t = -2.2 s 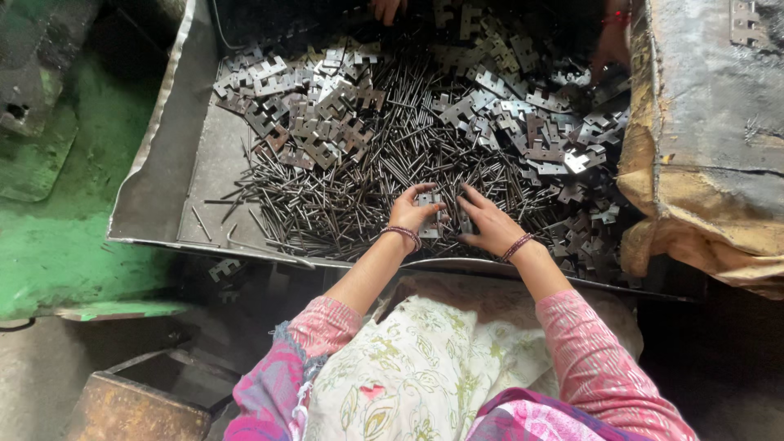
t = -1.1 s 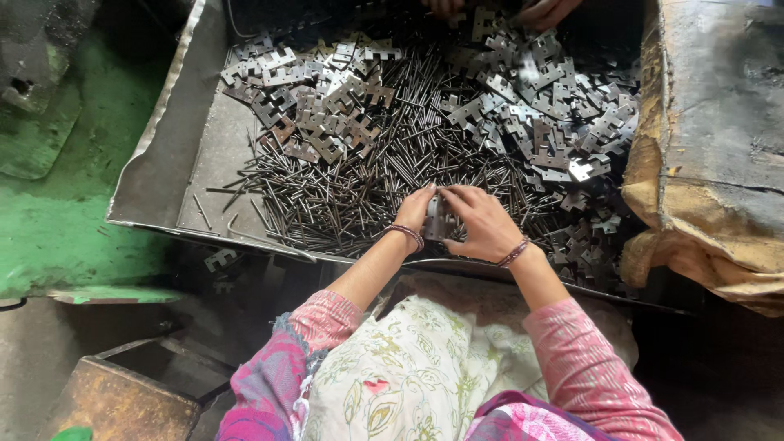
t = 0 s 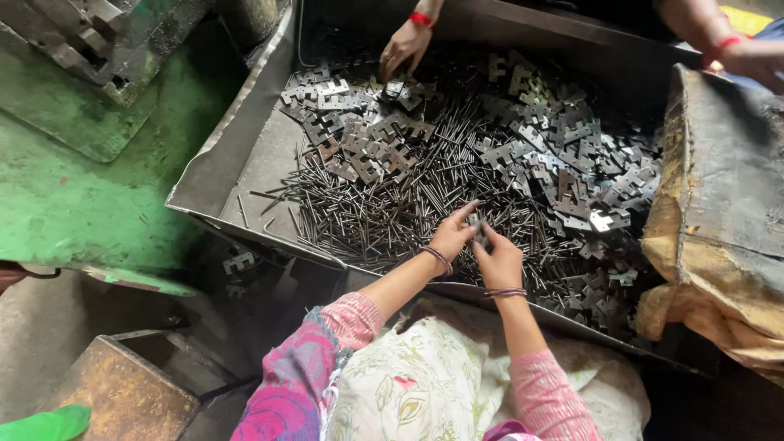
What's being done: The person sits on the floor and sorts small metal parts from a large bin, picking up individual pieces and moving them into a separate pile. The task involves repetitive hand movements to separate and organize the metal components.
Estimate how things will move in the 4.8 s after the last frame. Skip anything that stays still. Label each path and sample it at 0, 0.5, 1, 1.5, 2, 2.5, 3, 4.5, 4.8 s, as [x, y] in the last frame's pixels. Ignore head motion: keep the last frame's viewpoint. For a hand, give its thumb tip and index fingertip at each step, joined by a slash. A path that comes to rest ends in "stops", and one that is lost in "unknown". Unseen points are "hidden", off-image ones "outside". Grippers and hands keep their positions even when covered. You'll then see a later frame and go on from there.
notched steel hinge leaf: [474, 224] [752, 215] [769, 216] [764, 234] [764, 234] [764, 234] hidden hidden hidden
dark steel hinge leaf: [480, 232] [757, 216] [766, 223] [776, 230] outside outside hidden hidden hidden
brownish steel hinge leaf: hidden hidden hidden hidden [398, 161] [467, 232] [472, 240] [461, 242] [470, 234]
thin steel hinge pin: hidden hidden hidden hidden [497, 242] [493, 231] [480, 236] hidden hidden
left hand: [478, 228]/[479, 200] [371, 171]/[373, 161] [355, 183]/[374, 160] [360, 186]/[374, 174] [390, 172]/[396, 165] [473, 239]/[473, 225] [467, 242]/[475, 231] [461, 227]/[472, 228] [466, 226]/[475, 227]
right hand: [477, 244]/[486, 223] [720, 217]/[726, 201] [744, 211]/[743, 207] [470, 221]/[465, 214] [506, 253]/[506, 244] [495, 250]/[498, 235] [519, 240]/[521, 228] [470, 234]/[485, 228] [472, 250]/[484, 219]

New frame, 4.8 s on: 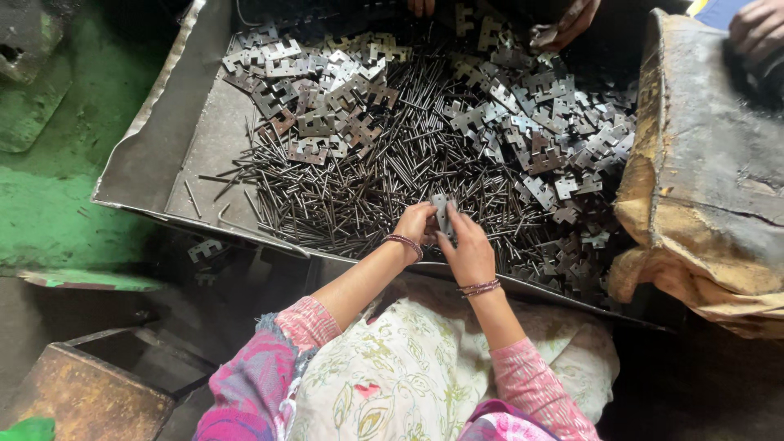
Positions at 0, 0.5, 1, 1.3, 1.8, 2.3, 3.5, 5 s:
brownish steel hinge leaf: [439, 217] [477, 207] [740, 164] hidden hidden hidden hidden hidden
silver hinge leaf: [443, 213] [480, 206] hidden hidden hidden hidden hidden hidden
thin steel hinge pin: hidden hidden hidden hidden hidden [501, 208] [458, 210] hidden
left hand: [434, 207]/[444, 208] [444, 202]/[455, 205] [307, 159]/[293, 148] [299, 151]/[295, 150] [307, 152]/[309, 151] [438, 191]/[442, 183] [449, 228]/[455, 201] [443, 222]/[448, 199]
right hand: [441, 235]/[452, 202] [489, 227]/[491, 203] [711, 212]/[712, 197] [694, 183]/[685, 168] [467, 199]/[462, 191] [501, 218]/[499, 207] [458, 219]/[467, 208] [489, 209]/[499, 199]

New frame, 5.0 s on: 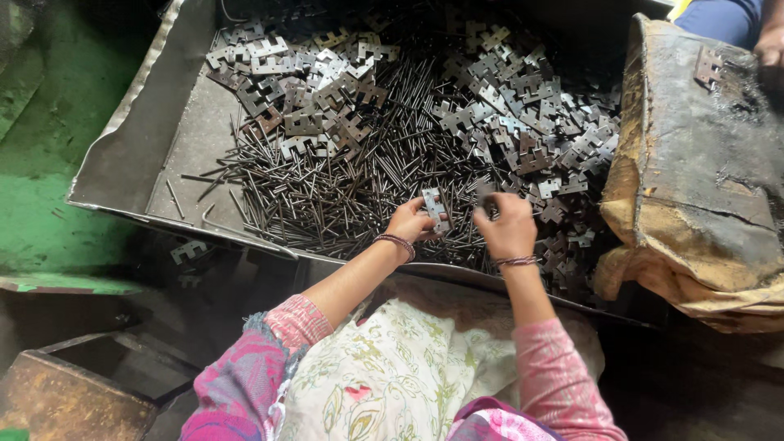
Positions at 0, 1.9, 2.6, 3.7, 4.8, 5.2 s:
dark steel hinge leaf: [435, 209] hidden hidden [757, 191] hidden hidden
notched steel hinge leaf: [485, 198] hidden hidden [770, 200] hidden hidden
dark steel hinge leaf: hidden hidden hidden hidden [515, 218] [453, 210]
left hand: [433, 225]/[438, 201] [310, 151]/[312, 140] [310, 136]/[311, 130] [436, 212]/[438, 203] [432, 208]/[438, 197] [435, 207]/[444, 201]
right hand: [479, 212]/[488, 202] [665, 172]/[657, 160] [438, 193]/[440, 191] [455, 222]/[460, 216] [508, 214]/[507, 204] [467, 220]/[448, 217]

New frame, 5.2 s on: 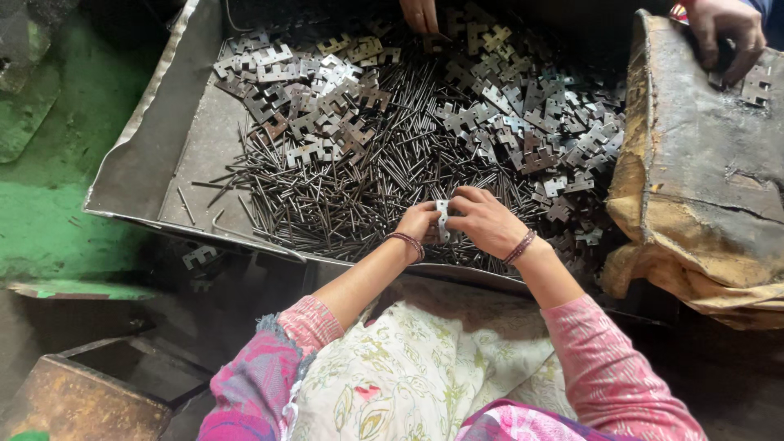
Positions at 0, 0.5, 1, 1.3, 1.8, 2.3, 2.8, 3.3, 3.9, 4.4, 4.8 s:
silver hinge leaf: [442, 219] [444, 225] [448, 212] [448, 216] [631, 191] [752, 178] [741, 177] hidden hidden hidden hidden
dark steel hinge leaf: [454, 218] [454, 231] [454, 223] [454, 225] [636, 194] [690, 184] [752, 173] hidden hidden hidden hidden
brownish steel hinge leaf: hidden hidden hidden hidden hidden hidden hidden [330, 157] [427, 216] [437, 222] [438, 222]
thin steel hinge pin: hidden hidden hidden hidden hidden hidden hidden hidden [493, 216] [454, 221] hidden
left hand: [438, 214]/[448, 208] [441, 217]/[455, 209] [447, 218]/[452, 207] [453, 225]/[457, 211] [408, 184]/[417, 174] [346, 147]/[348, 144] [331, 158]/[336, 147] [330, 173]/[319, 163] [426, 205]/[427, 198] [435, 218]/[440, 210] [434, 214]/[440, 206]
right hand: [469, 227]/[450, 224] [459, 232]/[445, 216] [450, 237]/[460, 210] [452, 239]/[459, 213] [627, 207]/[633, 187] [716, 210]/[708, 197] [490, 190]/[486, 173] [484, 176]/[490, 158] [483, 220]/[488, 216] [456, 231]/[469, 234] [550, 205]/[558, 196]

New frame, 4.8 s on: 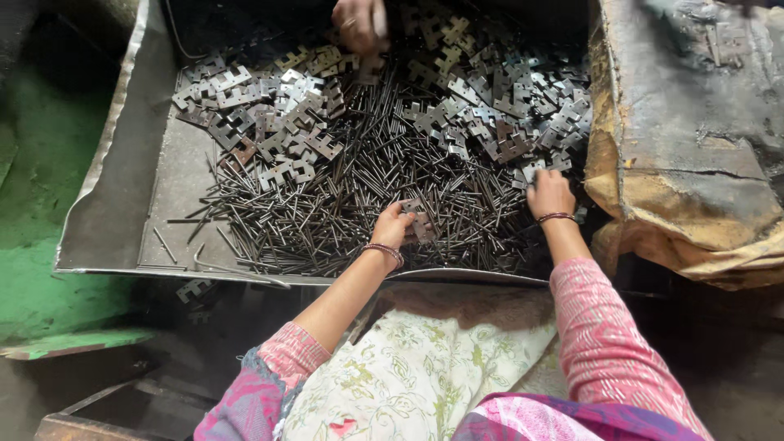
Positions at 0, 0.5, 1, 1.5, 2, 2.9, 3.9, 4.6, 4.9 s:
brownish steel hinge leaf: [418, 222] [416, 222] [416, 221] [415, 220] [410, 221] [561, 148] hidden [703, 163] [703, 163]
silver hinge leaf: [528, 175] [518, 179] [502, 181] [472, 192] [417, 217] [568, 144] hidden [713, 163] [713, 163]
left hand: [412, 215]/[418, 206] [411, 215]/[417, 205] [410, 215]/[416, 205] [409, 210]/[417, 203] [412, 209]/[422, 204] [345, 171]/[349, 161] [332, 202]/[334, 192] [380, 244]/[383, 239] [395, 241]/[394, 239]
right hand: [530, 186]/[537, 176] [514, 188]/[521, 182] [500, 199]/[509, 189] [476, 207]/[480, 196] [432, 232]/[426, 217] [568, 163]/[570, 139] [483, 245]/[480, 222] [478, 249]/[477, 228] [479, 250]/[476, 230]

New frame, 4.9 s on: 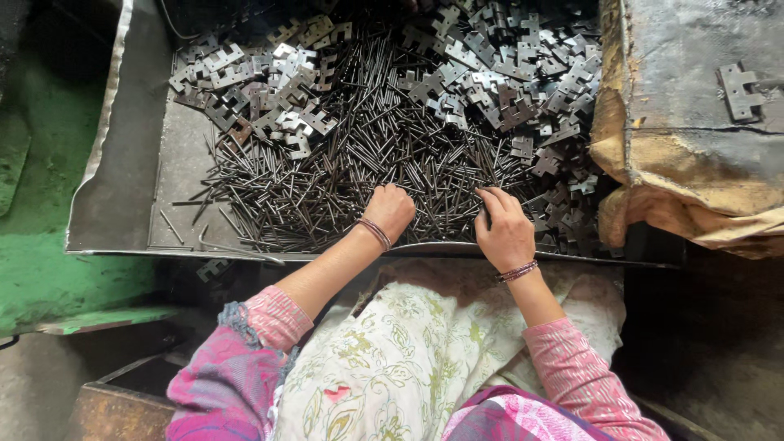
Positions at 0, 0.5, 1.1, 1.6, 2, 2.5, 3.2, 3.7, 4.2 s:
notched steel hinge leaf: hidden hidden hidden hidden [400, 173] [399, 184] [403, 185] [394, 175] [439, 152]
thin steel hinge pin: hidden [478, 191] [484, 168] [491, 161] hidden hidden hidden hidden hidden
dark steel hinge leaf: hidden hidden hidden hidden [516, 132] [521, 132] [405, 182] [404, 179] [446, 157]
left hand: [400, 207]/[398, 205] [381, 197]/[383, 197] [404, 203]/[402, 199] [401, 210]/[405, 209] [405, 179]/[401, 175] [411, 176]/[412, 166] [398, 162]/[410, 166] [397, 163]/[409, 155] [399, 156]/[406, 142]
right hand: [483, 210]/[479, 189] [485, 199]/[480, 185] [490, 175]/[484, 162] [497, 169]/[494, 157] [517, 138]/[529, 130] [524, 148]/[529, 133] [422, 188]/[419, 167] [413, 196]/[411, 172] [457, 165]/[459, 138]

